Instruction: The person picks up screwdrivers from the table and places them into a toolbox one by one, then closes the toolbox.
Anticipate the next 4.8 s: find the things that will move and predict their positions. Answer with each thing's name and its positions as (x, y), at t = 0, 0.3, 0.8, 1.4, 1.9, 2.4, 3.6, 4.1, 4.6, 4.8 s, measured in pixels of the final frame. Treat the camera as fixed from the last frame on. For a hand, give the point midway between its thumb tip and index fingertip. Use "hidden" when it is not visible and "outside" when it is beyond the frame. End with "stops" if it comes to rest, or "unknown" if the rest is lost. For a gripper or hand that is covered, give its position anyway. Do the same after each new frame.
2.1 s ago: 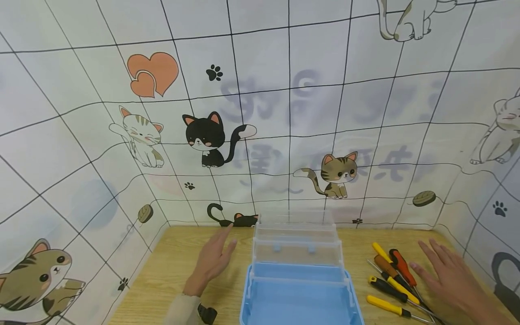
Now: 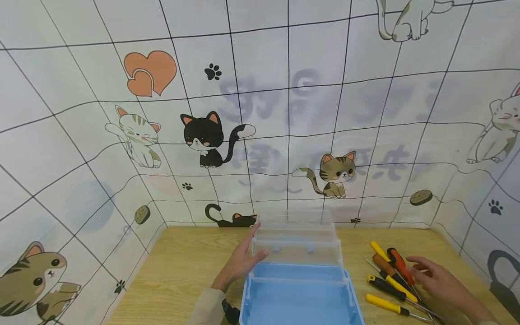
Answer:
red and black screwdriver: (401, 266) (401, 266) (401, 265) (401, 264) (401, 263) (405, 263) (402, 253) (401, 249) (394, 243) (389, 240)
right hand: (410, 263) (407, 261) (405, 263) (403, 263) (403, 262) (407, 261) (404, 248) (401, 243) (394, 238) (390, 235)

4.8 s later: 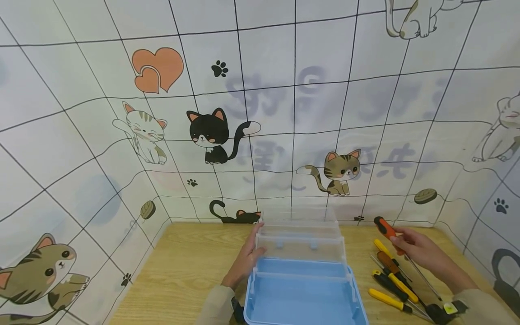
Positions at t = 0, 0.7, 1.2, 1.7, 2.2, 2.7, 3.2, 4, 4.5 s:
red and black screwdriver: (393, 237) (383, 230) (374, 227) (365, 226) (356, 227) (343, 232) (330, 240) (312, 251) (300, 265)
right hand: (394, 233) (384, 226) (374, 224) (365, 223) (357, 225) (344, 230) (331, 239) (312, 250) (300, 264)

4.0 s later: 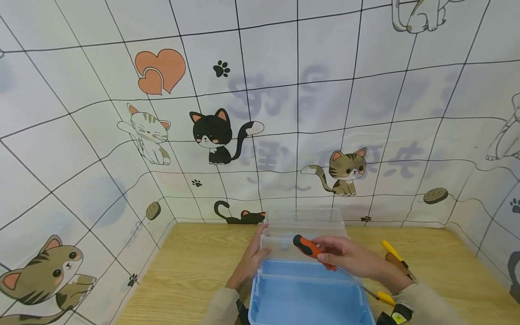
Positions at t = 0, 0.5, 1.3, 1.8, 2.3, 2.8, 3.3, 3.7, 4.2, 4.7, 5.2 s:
red and black screwdriver: (317, 253) (305, 266) (296, 293) (297, 302) (298, 311) (298, 316) stops
right hand: (317, 252) (305, 266) (296, 292) (298, 302) (299, 309) (300, 316) (300, 319) (300, 319) (302, 318) (303, 313) (302, 312)

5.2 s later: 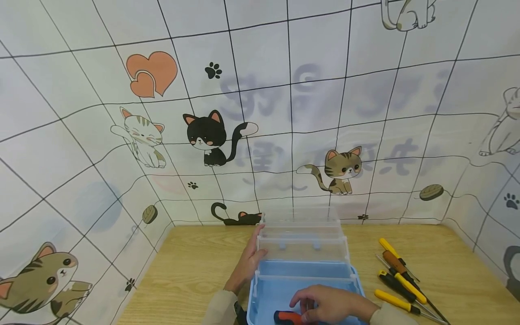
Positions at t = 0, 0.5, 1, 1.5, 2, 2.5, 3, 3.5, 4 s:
right hand: (300, 313) (300, 307) (303, 303) (306, 295) (316, 279) (334, 266) (352, 256) (371, 246) (384, 244)

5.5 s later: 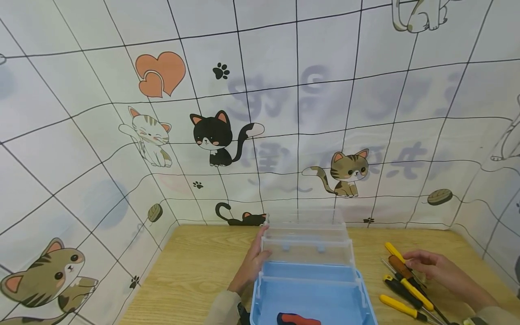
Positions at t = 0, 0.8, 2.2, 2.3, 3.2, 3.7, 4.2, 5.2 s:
right hand: (410, 260) (408, 264) (404, 274) (404, 273) (409, 266) (410, 264) stops

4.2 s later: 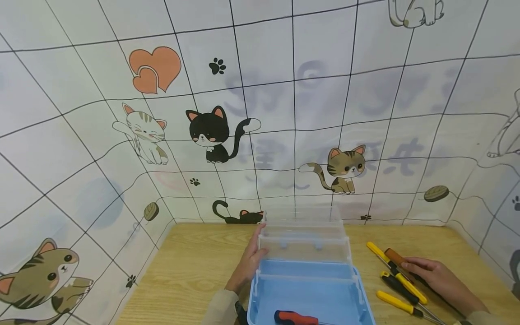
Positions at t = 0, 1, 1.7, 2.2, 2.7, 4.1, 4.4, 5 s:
brown wooden-handled tool: (398, 260) (400, 256) (400, 249) (398, 247) (395, 246) (380, 241) (374, 241) (365, 246)
right hand: (407, 260) (407, 258) (408, 250) (406, 248) (404, 245) (385, 240) (380, 241) (371, 244)

